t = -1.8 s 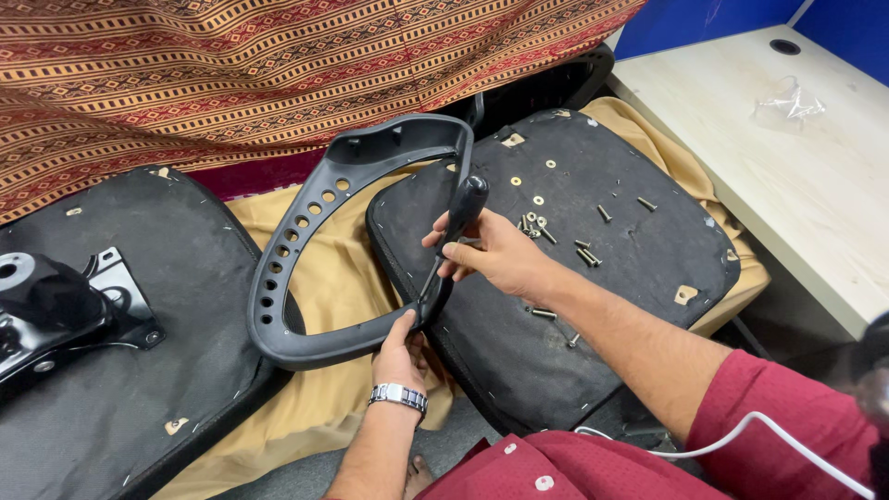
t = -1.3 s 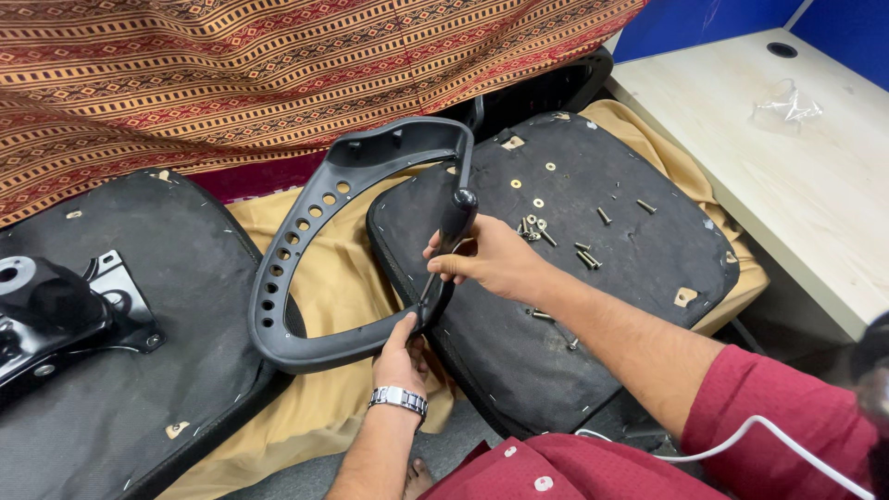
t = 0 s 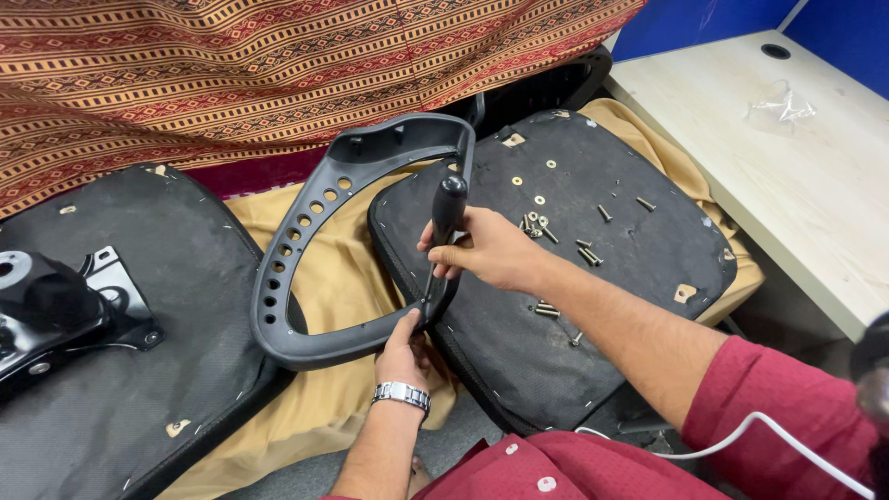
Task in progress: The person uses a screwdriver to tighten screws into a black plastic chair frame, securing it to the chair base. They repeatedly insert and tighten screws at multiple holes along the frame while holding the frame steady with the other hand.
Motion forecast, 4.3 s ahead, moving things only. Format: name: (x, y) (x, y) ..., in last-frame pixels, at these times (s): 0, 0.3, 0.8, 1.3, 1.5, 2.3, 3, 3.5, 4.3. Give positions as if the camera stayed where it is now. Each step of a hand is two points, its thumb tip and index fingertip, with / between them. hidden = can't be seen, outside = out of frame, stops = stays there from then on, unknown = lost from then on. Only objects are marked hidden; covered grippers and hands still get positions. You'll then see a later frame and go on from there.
black-handled screwdriver: (443, 228) (471, 225) (464, 221) (467, 222) (467, 220) (459, 231) (447, 228) (449, 231) (453, 237)
right hand: (434, 256)/(426, 247) (453, 240)/(447, 236) (448, 238)/(446, 234) (449, 236)/(449, 233) (448, 236)/(449, 233) (435, 265)/(436, 244) (431, 259)/(425, 247) (429, 264)/(425, 253) (431, 265)/(428, 245)

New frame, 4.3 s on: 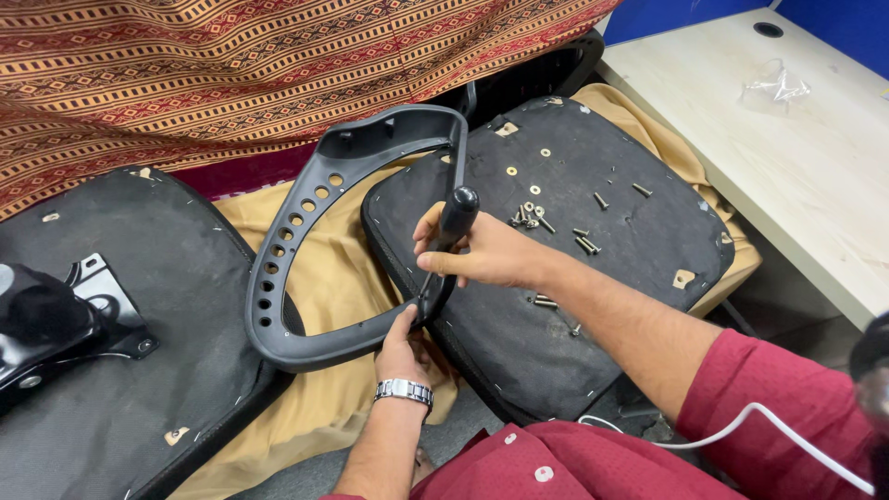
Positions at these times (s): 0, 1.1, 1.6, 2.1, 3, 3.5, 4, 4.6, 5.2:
black-handled screwdriver: (449, 235) (443, 219) (430, 226) (459, 210) (468, 216) (435, 228) (438, 231) (426, 240) (418, 236)
right hand: (427, 264)/(424, 243) (423, 258)/(425, 234) (409, 260)/(416, 234) (435, 225)/(445, 217) (443, 230)/(450, 226) (429, 260)/(415, 233) (421, 263)/(427, 242) (423, 270)/(412, 260) (406, 262)/(411, 251)

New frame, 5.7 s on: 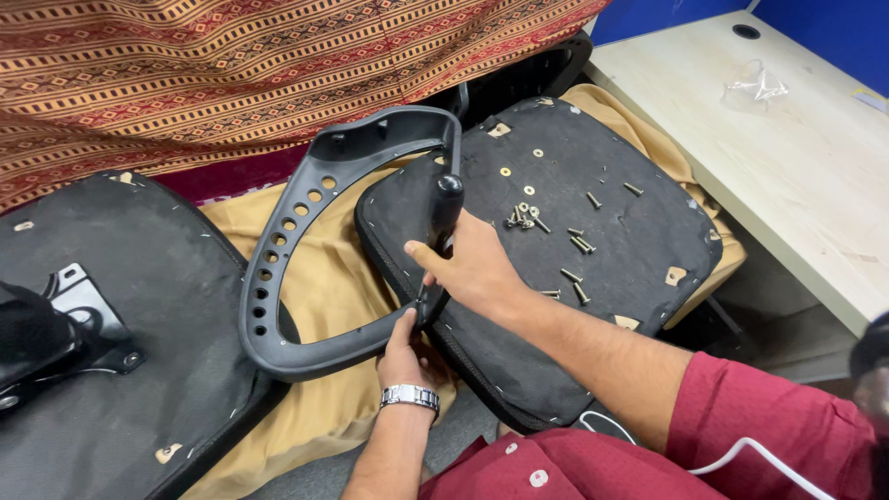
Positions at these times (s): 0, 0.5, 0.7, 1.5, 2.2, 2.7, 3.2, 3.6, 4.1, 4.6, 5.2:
black-handled screwdriver: (442, 228) (434, 219) (435, 220) (439, 241) (433, 243) (434, 240) (433, 238) (433, 237) (433, 236) (433, 234) (424, 235)
right hand: (408, 250)/(423, 230) (427, 251)/(421, 231) (424, 252)/(422, 234) (421, 270)/(413, 258) (422, 277)/(413, 260) (416, 273)/(415, 253) (416, 274)/(419, 253) (415, 272)/(419, 249) (411, 271)/(419, 248) stops

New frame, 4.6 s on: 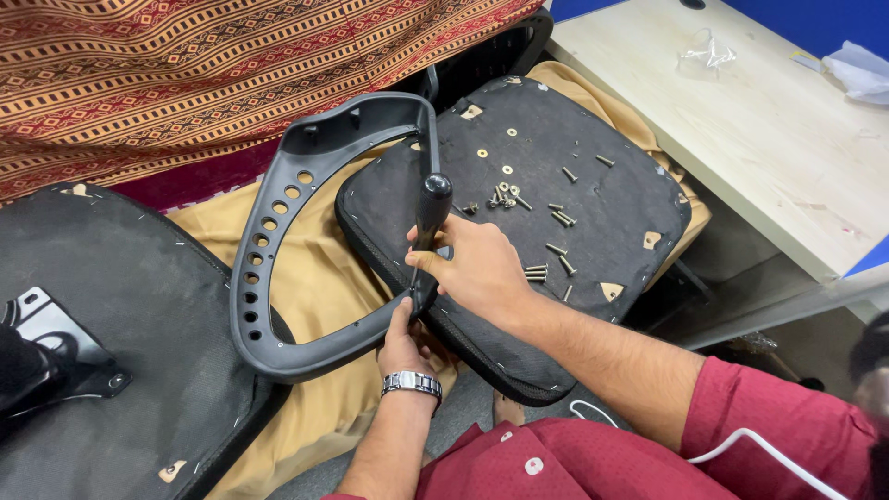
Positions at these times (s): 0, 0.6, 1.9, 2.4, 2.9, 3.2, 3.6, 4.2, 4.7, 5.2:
black-handled screwdriver: (431, 224) (421, 225) (505, 202) (522, 237) (553, 244) (582, 215) (621, 177) (597, 135) (597, 142) (609, 197)
black plastic armrest frame: (272, 235) (272, 233) (277, 219) (221, 240) stops
left hand: (404, 302)/(410, 307) (404, 296)/(409, 303) (407, 299)/(416, 311) (419, 313)/(430, 338) (503, 276)/(496, 298) (577, 237)/(566, 255) (641, 202)/(629, 211) (622, 172)/(612, 182) (604, 186)/(593, 195) (579, 240)/(571, 249)
right hand: (411, 261)/(416, 235) (407, 261)/(413, 237) (474, 222)/(478, 214) (508, 252)/(506, 262) (539, 253)/(541, 272) (568, 223)/(569, 237) (608, 186)/(601, 190) (593, 146)/(593, 144) (591, 151)/(597, 156) (588, 203)/(583, 215)

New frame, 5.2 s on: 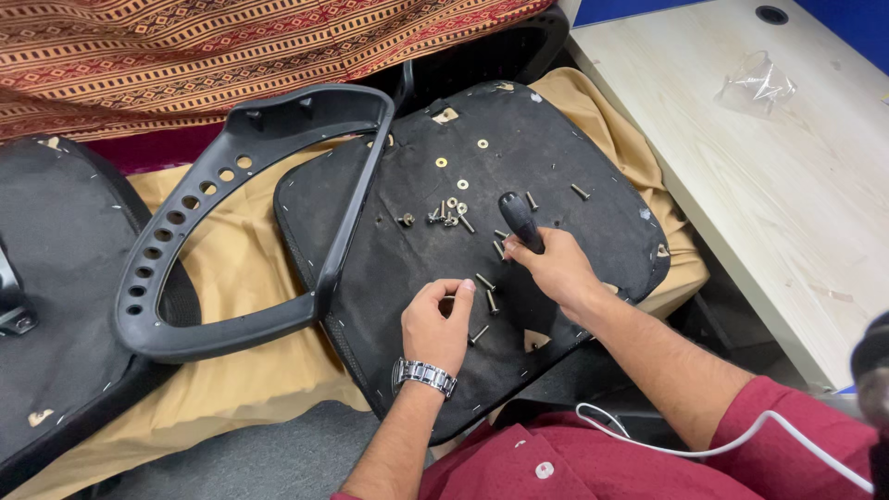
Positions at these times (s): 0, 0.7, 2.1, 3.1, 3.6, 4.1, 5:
black-handled screwdriver: (532, 239) (326, 285) (247, 297) (239, 299) (228, 247) (237, 235) (234, 240)
black plastic armrest frame: (189, 214) (189, 214) (225, 211) stops
left hand: (469, 283)/(466, 289) (250, 342)/(263, 356) (235, 335)/(248, 336) (240, 334)/(253, 334) (235, 334)/(248, 336) stops
right hand: (505, 242)/(505, 253) (300, 312)/(301, 306) (244, 324)/(255, 319) (234, 329)/(247, 323) (206, 244)/(217, 257) (220, 232)/(229, 235) (211, 241)/(221, 242)

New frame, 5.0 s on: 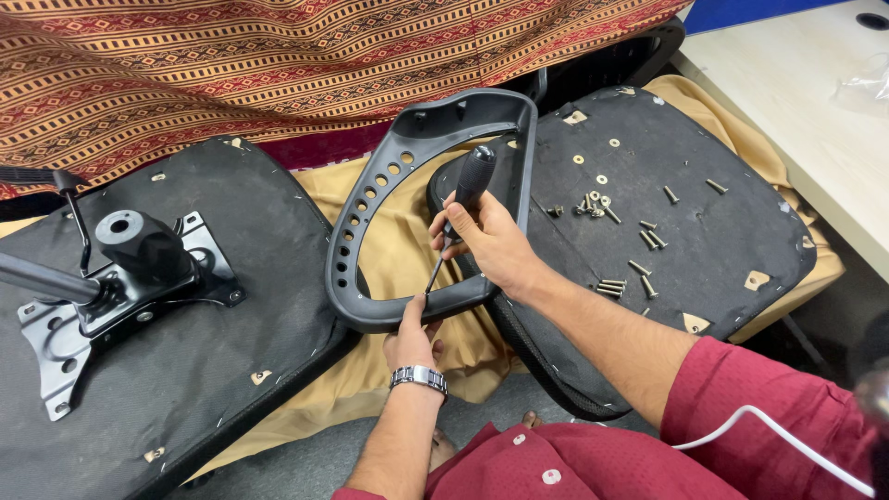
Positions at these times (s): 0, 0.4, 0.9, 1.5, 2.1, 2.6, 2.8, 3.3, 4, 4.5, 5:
black-handled screwdriver: (463, 204) (462, 206) (462, 205) (458, 216) (443, 219) (439, 212) (443, 219) (445, 210) (443, 214) (436, 207) (438, 215)
right hand: (450, 204)/(446, 208) (451, 207)/(445, 209) (450, 210)/(444, 209) (433, 229)/(438, 226) (433, 242)/(422, 218) (425, 237)/(417, 224) (417, 245)/(426, 231) (424, 239)/(423, 218) (424, 237)/(430, 212) (427, 240)/(419, 214) (422, 244)/(424, 226)

